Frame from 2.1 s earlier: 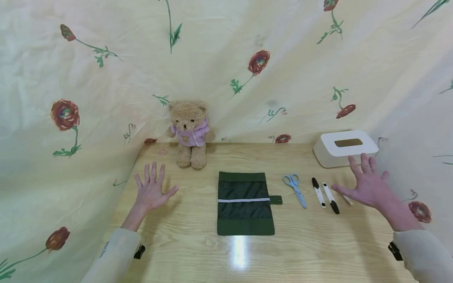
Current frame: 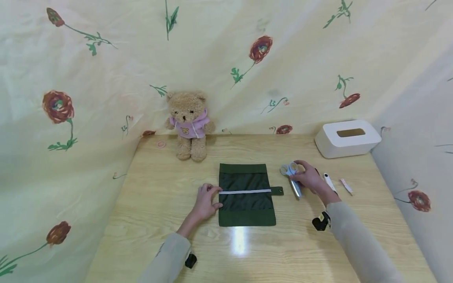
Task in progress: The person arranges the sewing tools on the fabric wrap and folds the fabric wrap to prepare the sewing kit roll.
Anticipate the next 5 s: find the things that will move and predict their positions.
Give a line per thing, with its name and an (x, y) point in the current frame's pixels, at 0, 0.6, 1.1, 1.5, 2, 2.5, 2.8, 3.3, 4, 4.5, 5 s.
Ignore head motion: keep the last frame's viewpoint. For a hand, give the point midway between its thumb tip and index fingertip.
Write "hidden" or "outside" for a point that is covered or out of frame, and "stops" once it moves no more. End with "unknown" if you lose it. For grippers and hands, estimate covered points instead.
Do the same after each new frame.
light blue scissors: (292, 177) (250, 171) (230, 169) (226, 171) (226, 174) (226, 181) (225, 184) (225, 187) stops
right hand: (298, 169) (258, 161) (239, 159) (234, 162) (233, 166) (232, 174) (231, 177) (231, 180) (231, 182) (238, 176) (315, 167)

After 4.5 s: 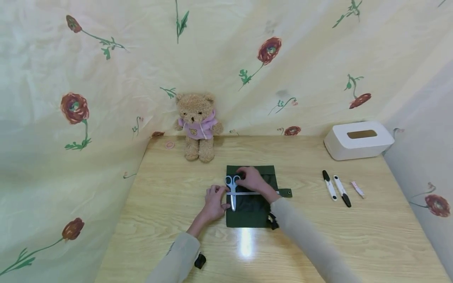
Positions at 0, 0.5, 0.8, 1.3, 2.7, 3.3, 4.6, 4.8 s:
white thread snips with black cap: (329, 185) (329, 185) (329, 185) (329, 185) (322, 185) (291, 178) (244, 178) (245, 179)
left hand: (237, 198) (235, 196) (235, 197) (236, 198) (242, 196) (247, 198) stops
right hand: (245, 177) (324, 169) (337, 173) (337, 176) (326, 177) (297, 168) (252, 169) (252, 171)

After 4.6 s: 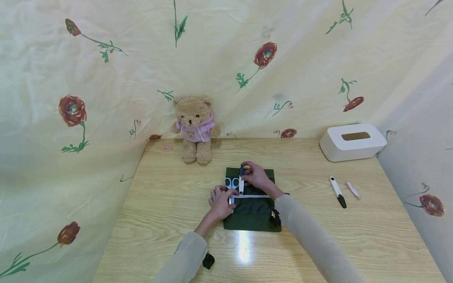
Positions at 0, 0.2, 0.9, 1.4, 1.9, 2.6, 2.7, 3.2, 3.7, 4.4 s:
white thread snips with black cap: (241, 180) (242, 181) (244, 188) (244, 192) (243, 196) stops
white thread snips with black cap: (338, 193) (338, 193) (338, 193) (338, 193) (338, 193) (338, 193) (338, 193) (338, 193) (338, 190) (327, 190)
left hand: (244, 200) (244, 200) (244, 200) (245, 200) (245, 201) (245, 197) (245, 195) (251, 196) stops
right hand: (249, 171) (249, 173) (251, 179) (251, 183) (251, 186) (302, 169) (319, 169) (346, 181) (343, 183) (332, 182)

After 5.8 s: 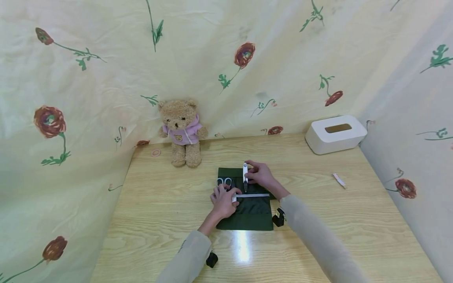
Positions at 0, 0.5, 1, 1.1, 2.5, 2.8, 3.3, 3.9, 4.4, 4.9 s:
white thread snips with black cap: (246, 178) (242, 181) (243, 186) (242, 187) (242, 196) stops
right hand: (253, 168) (250, 171) (249, 176) (249, 177) (250, 186) (262, 179) (341, 169) (347, 176) (344, 179) (341, 180)

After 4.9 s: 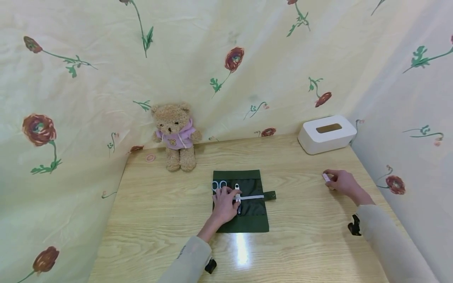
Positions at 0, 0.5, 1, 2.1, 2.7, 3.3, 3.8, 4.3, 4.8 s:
small pink seam ripper: (328, 180) (320, 180) (297, 180) (251, 182) (245, 187) (244, 188) stops
right hand: (333, 179) (326, 176) (304, 176) (257, 178) (251, 182) (250, 186) stops

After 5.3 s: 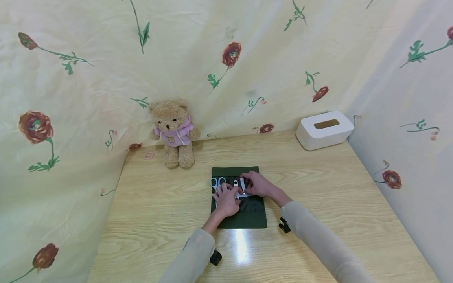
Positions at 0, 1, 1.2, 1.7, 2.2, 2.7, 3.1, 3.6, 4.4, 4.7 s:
right hand: (250, 184) (252, 187) (252, 187) (251, 185) (251, 186) (251, 187) (252, 187) (251, 186) (252, 190) (253, 193)

